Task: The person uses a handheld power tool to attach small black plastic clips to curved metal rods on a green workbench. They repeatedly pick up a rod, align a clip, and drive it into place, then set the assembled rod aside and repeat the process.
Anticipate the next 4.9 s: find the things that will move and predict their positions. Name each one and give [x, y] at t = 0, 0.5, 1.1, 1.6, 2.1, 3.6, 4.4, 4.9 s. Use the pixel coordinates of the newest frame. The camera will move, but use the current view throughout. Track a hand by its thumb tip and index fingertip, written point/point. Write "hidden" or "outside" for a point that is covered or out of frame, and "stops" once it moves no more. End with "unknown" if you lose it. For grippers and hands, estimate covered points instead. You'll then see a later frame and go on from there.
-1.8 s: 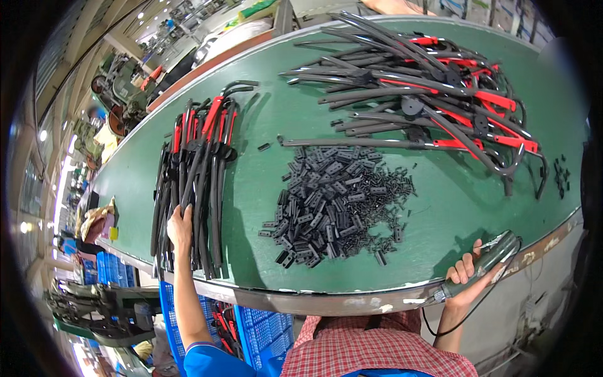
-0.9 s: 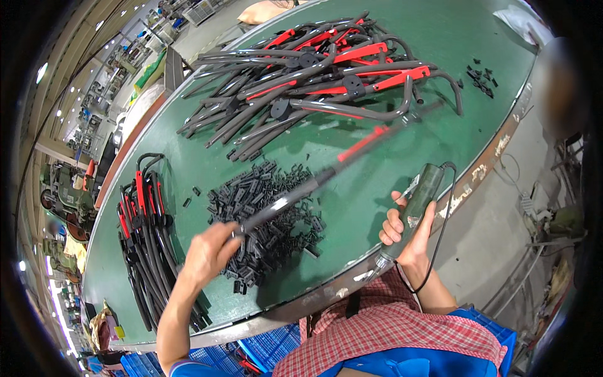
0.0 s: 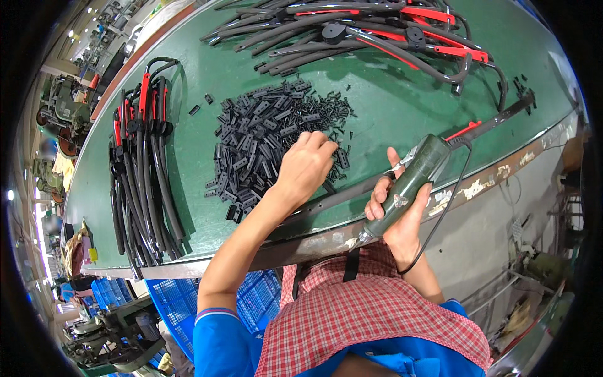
green electric screwdriver: [407, 187] [430, 162] [405, 173] [403, 174] [403, 147] [405, 170] stops
small black plastic clip: hidden hidden hidden hidden hidden [242, 118] [342, 141] [363, 164]
left hand: [330, 159]/[332, 146] [318, 159]/[316, 142] [321, 146]/[320, 137] [299, 155]/[296, 145] [295, 174]/[301, 167] [239, 121]/[240, 117] [334, 137]/[334, 141] [361, 169]/[367, 159]
right hand: [437, 182]/[390, 152] [472, 164]/[407, 120] [432, 164]/[385, 142] [433, 164]/[384, 145] [471, 179]/[400, 75] [444, 160]/[400, 133] [439, 158]/[397, 139] [435, 158]/[392, 142]

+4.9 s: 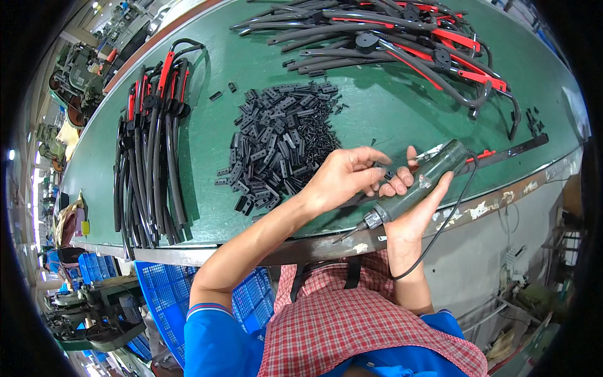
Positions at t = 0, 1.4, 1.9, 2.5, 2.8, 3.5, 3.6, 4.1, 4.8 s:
green electric screwdriver: [419, 183] [343, 222] [399, 163] [384, 163] [382, 173] [384, 184] [390, 183] [328, 199] [459, 207]
curved black rod with red trim: [369, 195] [361, 203] [367, 198] [361, 202] [359, 203] [354, 203] [354, 203] [355, 201] [416, 164]
small black plastic clip: [383, 171] [337, 209] [336, 204] [331, 205] [330, 206] [333, 211] [333, 210] [332, 207] [324, 192]
left hand: [382, 176]/[387, 167] [333, 216]/[329, 205] [331, 215]/[327, 203] [322, 204]/[321, 184] [324, 205]/[323, 181] [328, 213]/[327, 200] [328, 214]/[326, 197] [329, 216]/[328, 201] [321, 203]/[320, 186]
right hand: [451, 174]/[412, 153] [346, 269]/[318, 153] [440, 193]/[376, 107] [419, 199]/[370, 108] [425, 224]/[372, 102] [442, 229]/[369, 108] [445, 227]/[376, 105] [332, 220]/[307, 161] [484, 213]/[444, 170]

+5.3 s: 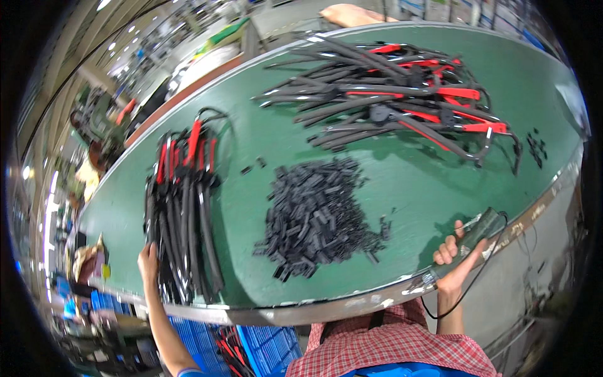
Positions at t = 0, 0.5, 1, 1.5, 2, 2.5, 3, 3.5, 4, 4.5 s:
green electric screwdriver: [468, 242] [459, 242] [456, 240] [453, 257] [434, 254] [461, 237] [454, 234] [441, 230] [428, 240] [430, 242]
curved black rod with red trim: [325, 92] [318, 92] [364, 145] [425, 246] [382, 255] stops
small black plastic clip: [261, 162] [261, 162] [261, 162] [261, 162] [261, 162] [261, 162] [261, 162] [261, 162] [259, 159] [333, 266]
left hand: [153, 244]/[153, 246] [292, 99]/[294, 87] [294, 155]/[290, 154] [387, 260]/[385, 246] [385, 216]/[382, 208] [364, 253]/[361, 248] [358, 250]/[366, 245] [346, 243]/[354, 237] [260, 160]/[253, 161] [333, 272]/[332, 261]
right hand: [485, 239]/[460, 225] [478, 240]/[448, 228] [471, 233]/[443, 221] [477, 256]/[435, 232] [460, 249]/[416, 226] [497, 241]/[453, 193] [494, 255]/[457, 183] [469, 220]/[437, 201] [456, 229]/[422, 213] [459, 231]/[420, 212]

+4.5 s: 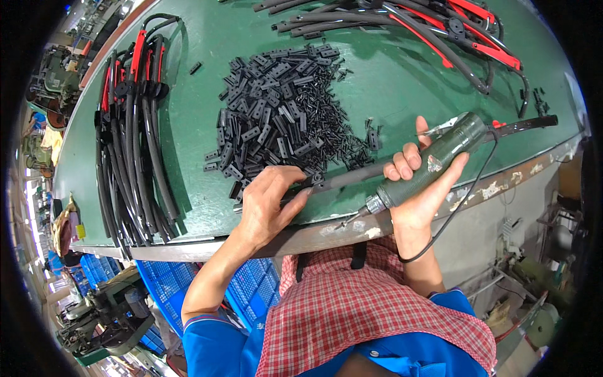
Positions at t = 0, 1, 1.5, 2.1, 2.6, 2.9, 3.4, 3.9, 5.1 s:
green electric screwdriver: [431, 162] [332, 217] [379, 131] [383, 176] [365, 171] [397, 152] [360, 211] [347, 179] [457, 180]
curved black rod with red trim: [379, 170] [315, 186] [330, 179] [304, 183] [288, 187] [288, 187] [328, 181] [311, 184] [120, 88]
small black plastic clip: [303, 184] [311, 193] [310, 188] [296, 194] [297, 190] [297, 190] [315, 190] [314, 192] hidden
left hand: [303, 192]/[302, 177] [315, 200]/[310, 188] [315, 200]/[309, 186] [307, 195]/[309, 181] [279, 177]/[290, 168] [280, 180]/[295, 167] [316, 201]/[313, 180] [318, 203]/[314, 185] [158, 79]/[158, 69]
right hand: [468, 156]/[419, 121] [319, 249]/[290, 138] [409, 169]/[360, 77] [464, 241]/[377, 71] [441, 252]/[365, 62] [484, 198]/[401, 56] [405, 310]/[349, 99] [394, 192]/[315, 127] [477, 176]/[449, 151]

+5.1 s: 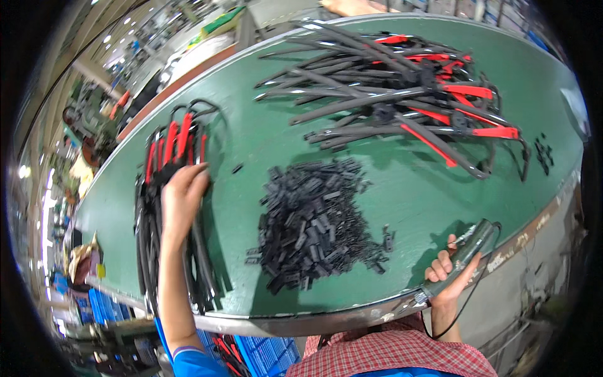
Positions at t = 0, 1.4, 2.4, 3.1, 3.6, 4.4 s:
green electric screwdriver: [460, 260] [437, 270] [466, 246] [457, 234] [425, 258] [429, 256]
curved black rod with red trim: [405, 94] [418, 259] [387, 272] stops
small black plastic clip: hidden hidden hidden hidden [284, 193] [323, 273]
left hand: [203, 182]/[201, 170] [342, 292]/[346, 274] [358, 251]/[360, 240] [353, 257]/[363, 251] [292, 195]/[290, 188] [319, 269]/[322, 260]
right hand: [479, 251]/[452, 237] [464, 265]/[420, 237] [505, 267]/[470, 191] [499, 236]/[461, 194] [456, 246]/[417, 228] [458, 244]/[416, 226]

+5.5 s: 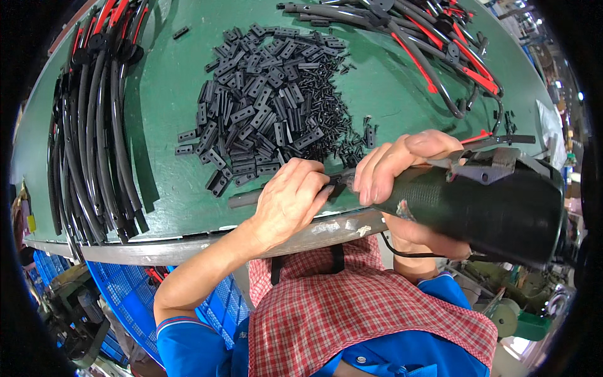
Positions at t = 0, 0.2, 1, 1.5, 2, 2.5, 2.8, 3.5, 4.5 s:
green electric screwdriver: [466, 207] [456, 211] [449, 226] [452, 142] [462, 167] [454, 163] [457, 154] [416, 229] [442, 184]
curved black rod with red trim: [351, 175] [339, 180] [342, 178] [362, 171] [350, 170] [343, 177] [351, 173] [327, 172] outside
small black plastic clip: [334, 186] [334, 186] [337, 179] [337, 178] [331, 184] [328, 185] [335, 181] [327, 183] [142, 133]
left hand: [327, 192]/[324, 181] [327, 192]/[323, 182] [329, 192]/[329, 175] [328, 191]/[329, 173] [326, 184]/[325, 163] [319, 184]/[317, 173] [324, 193]/[326, 177] [323, 194]/[320, 177] [156, 145]/[160, 139]
right hand: [436, 248]/[405, 119] [422, 231]/[366, 132] [403, 247]/[368, 146] [492, 185]/[433, 73] [513, 216]/[467, 83] [506, 212]/[455, 83] [509, 187]/[462, 86] [392, 249]/[346, 135] [466, 180]/[445, 158]

